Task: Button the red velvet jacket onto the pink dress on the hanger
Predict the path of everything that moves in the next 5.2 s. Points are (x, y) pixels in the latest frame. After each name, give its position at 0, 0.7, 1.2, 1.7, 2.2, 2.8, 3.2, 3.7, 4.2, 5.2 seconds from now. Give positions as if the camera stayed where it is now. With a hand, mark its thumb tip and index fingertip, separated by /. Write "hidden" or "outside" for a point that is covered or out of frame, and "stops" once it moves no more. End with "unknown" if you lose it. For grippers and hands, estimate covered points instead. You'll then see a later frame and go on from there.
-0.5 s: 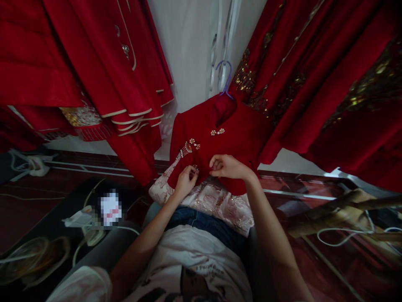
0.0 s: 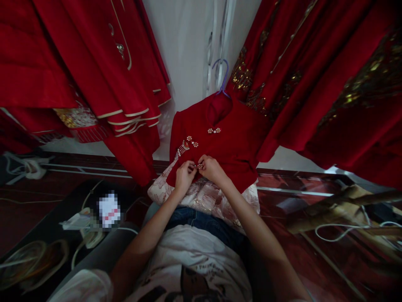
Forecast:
left hand: (194, 170)/(195, 166) (195, 171)/(196, 166) (196, 168)/(196, 165) (197, 167)/(196, 164) (194, 167)/(193, 163) (198, 168)/(198, 166) (201, 167)/(198, 167) (193, 144)/(195, 142) (200, 141)/(202, 139) (217, 129)/(219, 130)
right hand: (202, 169)/(199, 164) (200, 166)/(198, 165) (200, 164)/(198, 162) (200, 163)/(198, 162) (205, 160)/(202, 159) (216, 150)/(213, 150) (215, 151)/(212, 151) (217, 151)/(214, 151) (218, 151)/(215, 150) (223, 137)/(221, 134)

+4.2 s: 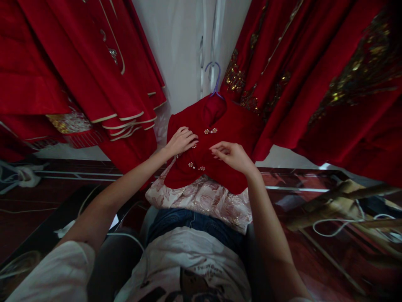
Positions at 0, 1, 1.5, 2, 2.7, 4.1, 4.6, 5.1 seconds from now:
red velvet jacket: (211, 141) (212, 146) (212, 145) (213, 116) (213, 119) (170, 158) stops
pink brocade dress: (200, 197) (200, 197) (200, 197) (200, 197) (200, 197) (207, 177) (207, 181) (210, 179)
left hand: (196, 142)/(198, 140) (211, 130)/(214, 131) (204, 131)/(200, 130) unknown
right hand: (213, 151)/(210, 151) (218, 138)/(216, 134) (214, 115)/(232, 113) (245, 106)/(250, 105) (259, 99)/(258, 111) (270, 121)/(269, 123) (259, 134)/(258, 136) (272, 135)/(273, 137)

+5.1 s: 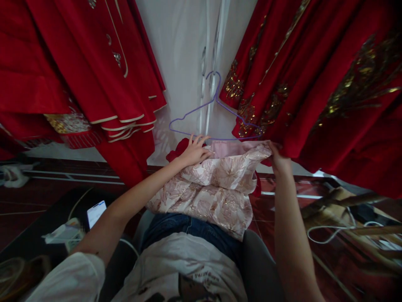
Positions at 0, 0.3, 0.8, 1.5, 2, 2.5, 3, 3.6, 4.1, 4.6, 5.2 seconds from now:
red velvet jacket: (180, 148) (180, 148) (180, 148) (180, 148) (180, 148) (180, 148) (180, 148) (173, 161) (157, 146) (184, 149) (181, 146)
left hand: (211, 155)/(209, 155) (208, 159)/(207, 159) (208, 159)/(208, 161) (161, 134)/(165, 137) (161, 130)/(165, 133) (159, 132)/(163, 134) (169, 116)/(176, 125) (172, 152)/(172, 152) (171, 115)/(168, 116) (203, 109)/(201, 113) (193, 115)/(193, 118)
right hand: (269, 143)/(270, 144) (272, 141)/(271, 142) (253, 120)/(253, 121) (251, 115)/(255, 124) (253, 114)/(257, 123) (253, 114)/(255, 122) (250, 115)/(254, 124) (250, 116)/(253, 125) (251, 115)/(254, 123) (247, 116)/(251, 127) (209, 125)/(207, 131)

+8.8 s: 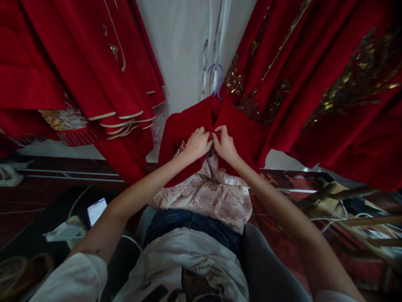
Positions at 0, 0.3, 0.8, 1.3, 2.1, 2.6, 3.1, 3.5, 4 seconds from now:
right hand: (217, 133)/(219, 131) (211, 140)/(216, 132) (213, 140)/(216, 137) (215, 137)/(212, 133) stops

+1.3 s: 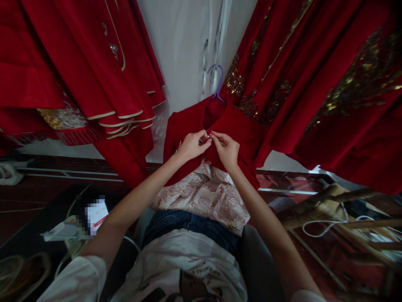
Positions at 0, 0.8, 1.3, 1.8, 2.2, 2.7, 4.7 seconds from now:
left hand: (209, 141)/(209, 142) (213, 138)/(211, 142) (211, 137)/(210, 136) (212, 138)/(211, 139) (213, 137)/(211, 139) (211, 138)/(211, 135) (234, 171)/(232, 177)
right hand: (214, 137)/(212, 133) (214, 136)/(212, 131) (214, 134)/(212, 129) (214, 135)/(213, 129) (215, 135)/(212, 130) (215, 136)/(213, 132) (235, 144)/(235, 142)

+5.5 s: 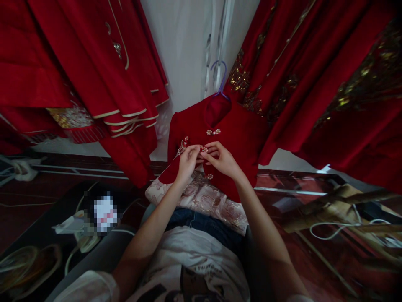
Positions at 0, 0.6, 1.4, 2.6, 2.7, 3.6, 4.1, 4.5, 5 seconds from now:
left hand: (198, 147)/(201, 148) (188, 143)/(182, 139) (188, 140)/(187, 138) (195, 165)/(190, 166) (196, 167)/(189, 164) (194, 165)/(195, 164) (193, 165)/(192, 162) stops
right hand: (203, 154)/(205, 148) (206, 150)/(204, 147) (192, 139)/(191, 138) (210, 165)/(210, 159) (211, 163)/(212, 158) (201, 163)/(200, 158) (197, 162)/(196, 159) stops

